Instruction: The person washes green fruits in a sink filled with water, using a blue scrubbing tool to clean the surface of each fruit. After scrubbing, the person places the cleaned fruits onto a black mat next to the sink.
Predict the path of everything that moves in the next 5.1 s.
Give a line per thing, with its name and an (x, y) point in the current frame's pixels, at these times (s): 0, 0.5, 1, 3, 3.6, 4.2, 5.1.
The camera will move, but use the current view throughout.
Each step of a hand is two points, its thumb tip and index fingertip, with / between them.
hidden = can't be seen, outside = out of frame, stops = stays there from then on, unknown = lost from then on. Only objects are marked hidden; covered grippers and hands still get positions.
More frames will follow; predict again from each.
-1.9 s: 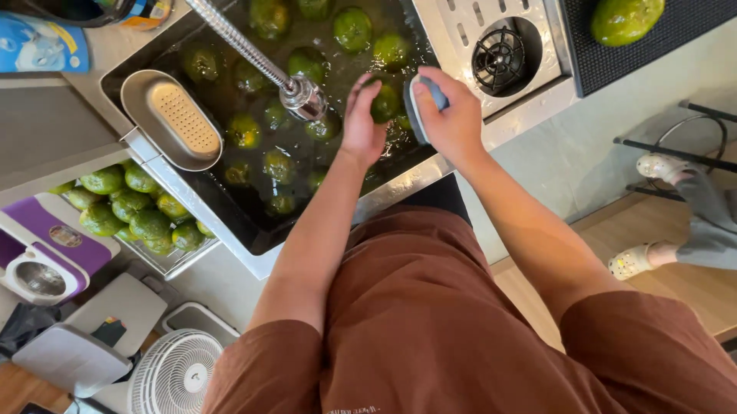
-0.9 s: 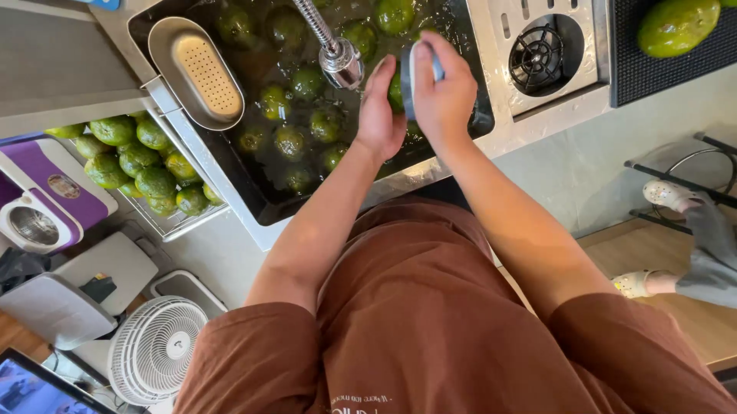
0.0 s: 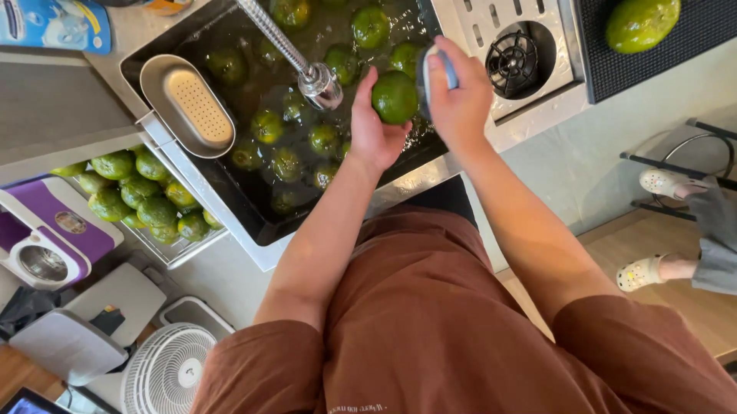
blue and white scrub brush: (435, 78) (503, 3) outside outside (510, 0) (398, 78) (468, 87)
green citrus fruit: (395, 97) (390, 84) (376, 88) hidden hidden hidden hidden
green citrus fruit: hidden hidden hidden (402, 79) (354, 94) (384, 105) (401, 78)
left hand: (375, 65)/(396, 69) (389, 72)/(383, 63) (395, 103)/(378, 61) (424, 83)/(386, 75) (376, 103)/(341, 86) (374, 76)/(379, 77) (397, 70)/(398, 43)
right hand: (436, 59)/(437, 39) outside (414, 105)/(416, 81) unknown

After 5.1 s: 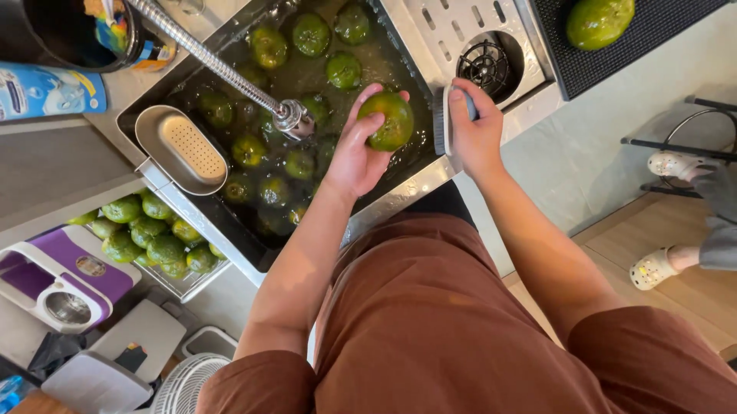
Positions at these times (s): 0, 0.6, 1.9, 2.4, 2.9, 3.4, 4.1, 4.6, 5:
blue and white scrub brush: (453, 117) (443, 123) (414, 124) (384, 115) (339, 90) (362, 100) (374, 110) (416, 135) (394, 126)
green citrus fruit: (386, 121) (394, 115) (361, 116) (357, 117) (353, 118) (348, 119) (352, 107) (355, 110) (357, 113)
left hand: (381, 115)/(380, 90) (380, 124)/(380, 85) (353, 95)/(347, 92) unknown
right hand: (457, 91)/(454, 81) (451, 98)/(452, 90) (436, 109)/(422, 98) (401, 107)/(394, 85) (340, 99)/(338, 67) (346, 91)/(341, 77) (361, 101)/(360, 88) (406, 116)/(408, 105) (389, 103)/(381, 91)

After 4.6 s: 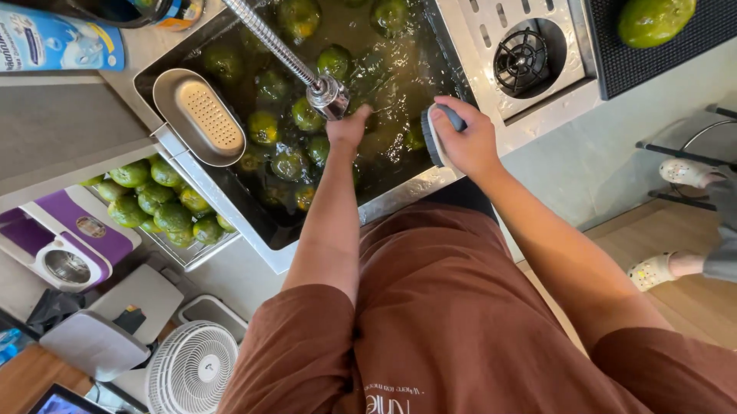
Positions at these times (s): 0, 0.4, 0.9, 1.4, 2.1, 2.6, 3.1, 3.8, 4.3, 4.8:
blue and white scrub brush: (441, 130) (422, 121) (401, 113) (506, 33) (499, 16) (499, 16) (499, 16) (499, 16) (499, 16) (498, 88)
green citrus fruit: (383, 101) (386, 104) (400, 83) (414, 104) (454, 96) (463, 91) (474, 85) outside outside hidden
left hand: (373, 114)/(350, 116) (359, 80)/(387, 73) (380, 67)/(394, 68) (389, 72)/(416, 74) (465, 114)/(447, 63) (398, 119)/(361, 118) (430, 127)/(393, 92) (422, 120)/(390, 98) (394, 103)/(384, 83) (395, 101)/(394, 99)
right hand: (435, 111)/(437, 99) (422, 97)/(414, 83) (392, 91)/(394, 77) (508, 8)/(524, 9) (519, 25)/outside (450, 134)/(455, 119) (426, 114)/(454, 36) outside (501, 23)/outside (497, 73)/(500, 51)

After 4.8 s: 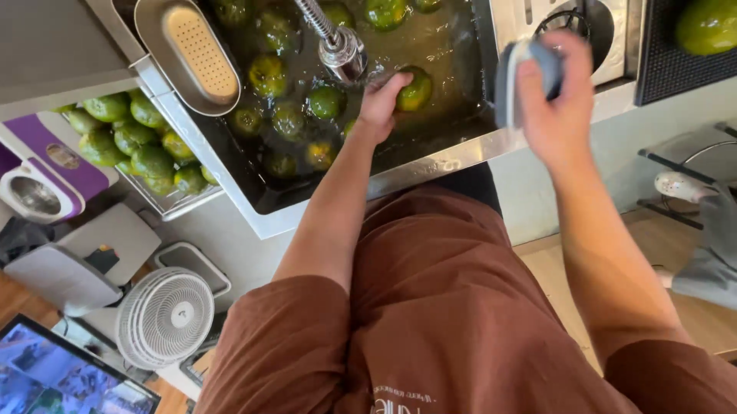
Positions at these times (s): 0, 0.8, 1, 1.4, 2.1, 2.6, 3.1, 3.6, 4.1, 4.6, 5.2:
blue and white scrub brush: (527, 83) (406, 83) (436, 60) (498, 46) (515, 83) (518, 90) (529, 91) (525, 113) (456, 76) (548, 10) outside
green citrus fruit: (411, 89) (385, 77) (410, 79) (435, 67) (460, 34) (467, 37) (460, 46) (453, 45) (439, 63) (428, 77) (385, 84)
left hand: (410, 76)/(408, 72) (388, 44)/(402, 30) (413, 42)/(421, 18) (421, 28)/(448, 17) outside outside (450, 46)/outside (421, 9)/outside (441, 29)/(455, 25) (416, 53)/(425, 45) (400, 99)/(364, 72)
right hand: (531, 66)/(540, 40) (410, 59)/(413, 39) (446, 29)/(439, 15) (512, 13)/outside (534, 55)/(543, 29) (532, 70)/(545, 40) (539, 70)/(559, 37) (535, 95)/(564, 51) (441, 62)/(465, 33) outside outside

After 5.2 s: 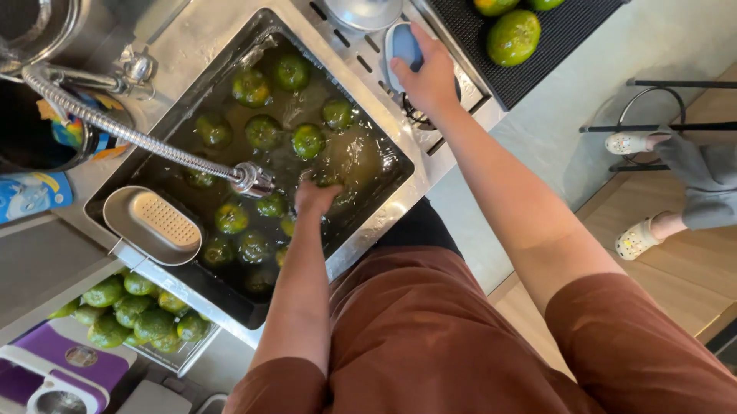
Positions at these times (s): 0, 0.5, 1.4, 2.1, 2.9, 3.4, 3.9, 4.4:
blue and white scrub brush: (403, 54) (395, 52) (395, 52) (395, 52) (395, 52) (395, 52) (397, 66) (388, 156)
green citrus fruit: (324, 179) (345, 157) outside outside outside hidden hidden hidden
green citrus fruit: hidden hidden hidden hidden hidden (340, 152) (339, 166) (324, 172)
left hand: (341, 184)/(307, 177) (362, 179)/(321, 141) (356, 160)/(344, 158) (348, 144)/(303, 108) (366, 133)/(355, 127) (366, 154)/(340, 152) (341, 164)/(325, 162) (319, 159)/(314, 148)
right hand: (392, 59)/(413, 22) (345, 175)/(347, 123) outside outside outside (491, 57)/(487, 33) (389, 74)/(408, 51) (382, 147)/(389, 126)

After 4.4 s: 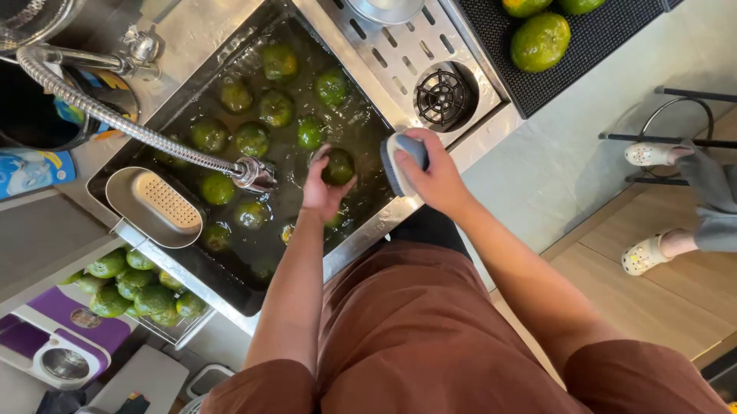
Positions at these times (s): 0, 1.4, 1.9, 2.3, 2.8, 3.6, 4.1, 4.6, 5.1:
blue and white scrub brush: (403, 160) (342, 138) (346, 166) (326, 164) (334, 133) (336, 166) (350, 147) (346, 151) (332, 180)
green citrus fruit: (336, 167) (325, 170) (325, 170) (327, 166) (331, 160) (314, 164) (323, 160) (331, 164) (327, 144)
left hand: (332, 154)/(328, 142) (311, 153)/(321, 155) (307, 148)/(320, 150) (309, 146)/(318, 148) (302, 141)/(314, 145) (296, 146)/(307, 144) (309, 143)/(316, 134) (310, 138)/(334, 128) (304, 131)/(325, 122)
right hand: (399, 151)/(408, 129) (339, 148)/(340, 124) (331, 155)/(329, 142) (311, 151)/(308, 139) (321, 124)/(320, 114) (328, 148)/(323, 135) (338, 139)/(335, 125) (332, 136)/(329, 126) (323, 162)/(319, 147)

